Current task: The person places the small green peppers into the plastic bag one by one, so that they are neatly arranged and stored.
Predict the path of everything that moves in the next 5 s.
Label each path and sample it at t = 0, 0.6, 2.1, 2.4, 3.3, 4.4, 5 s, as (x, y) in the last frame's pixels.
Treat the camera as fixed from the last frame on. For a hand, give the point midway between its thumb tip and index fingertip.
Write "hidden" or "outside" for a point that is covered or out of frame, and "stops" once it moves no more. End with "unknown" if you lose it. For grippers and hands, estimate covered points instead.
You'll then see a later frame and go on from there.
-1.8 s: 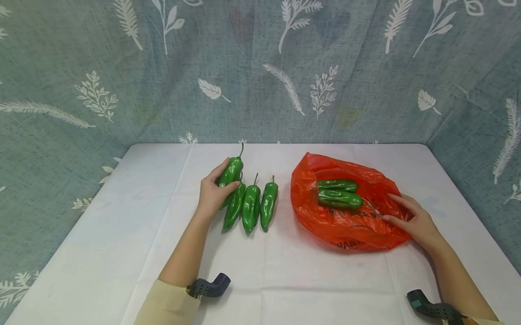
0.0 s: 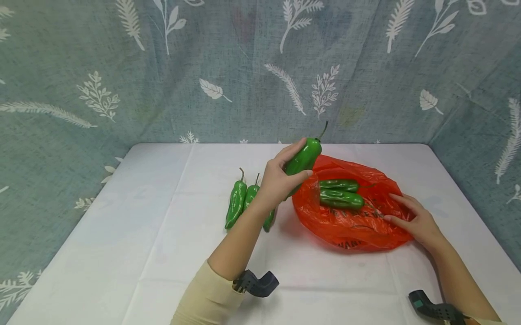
green pepper: (302, 162) (341, 168) (348, 208) (345, 213) stops
left hand: (299, 154) (340, 163) (344, 208) (342, 212) (346, 211) (357, 196) (337, 193)

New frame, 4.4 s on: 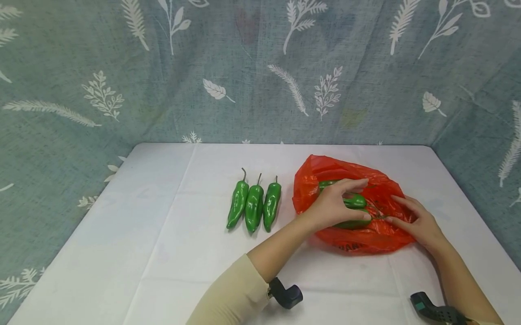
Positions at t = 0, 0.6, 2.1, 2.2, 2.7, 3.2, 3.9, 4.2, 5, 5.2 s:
left hand: (359, 197) (339, 193) (253, 179) (247, 176) (233, 173) (232, 178) (230, 184) stops

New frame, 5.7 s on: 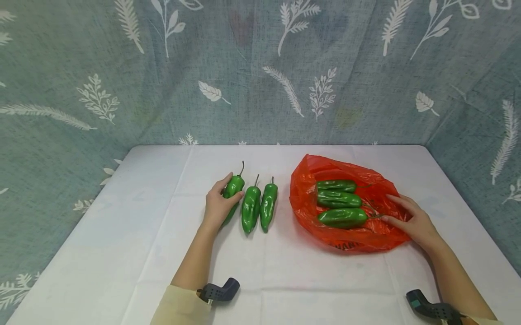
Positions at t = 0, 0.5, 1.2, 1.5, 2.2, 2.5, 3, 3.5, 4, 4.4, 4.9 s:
green pepper: (231, 196) (234, 192) (244, 177) (255, 171) (290, 155) (305, 151) (339, 154) (356, 172) (353, 185) (340, 185) (340, 185)
left hand: (229, 182) (233, 178) (245, 164) (256, 161) (293, 146) (309, 144) (342, 152) (360, 171) (353, 184) (340, 184) (339, 183)

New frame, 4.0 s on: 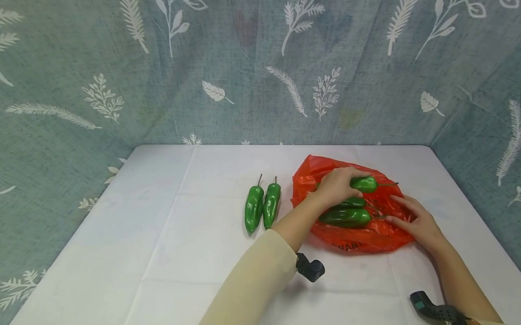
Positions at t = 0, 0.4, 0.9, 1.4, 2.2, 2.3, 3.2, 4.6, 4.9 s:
green pepper: (357, 185) (344, 186) stops
left hand: (356, 184) (344, 184) (343, 183) (345, 180) (363, 185) (365, 185) (366, 199) (292, 192) (281, 184)

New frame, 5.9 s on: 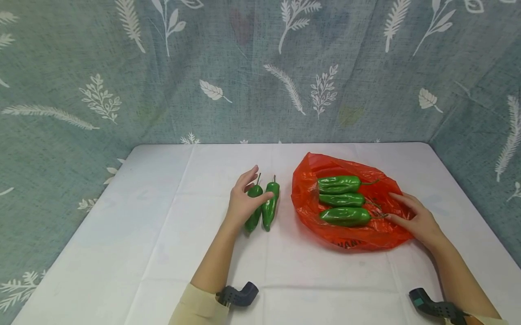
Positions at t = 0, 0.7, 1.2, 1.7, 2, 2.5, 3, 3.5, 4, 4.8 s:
green pepper: (253, 209) (253, 209) (251, 207) (248, 205) (247, 202) (247, 199) (249, 195) (253, 191) (260, 184) (285, 169)
left hand: (257, 179) (248, 184) (247, 188) (246, 187) (244, 185) (245, 182) (248, 177) (253, 177) (261, 170) (289, 157)

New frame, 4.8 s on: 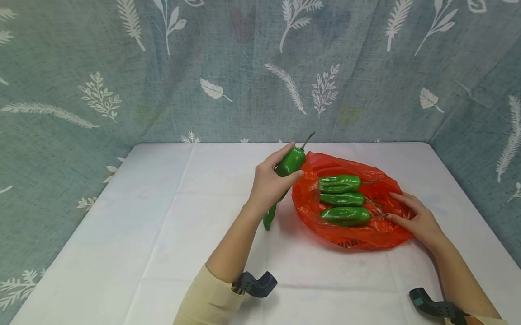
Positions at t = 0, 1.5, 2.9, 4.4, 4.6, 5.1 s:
green pepper: (287, 169) (356, 178) (344, 199) stops
left hand: (290, 157) (359, 172) (345, 197) (353, 180) (348, 180) (323, 181)

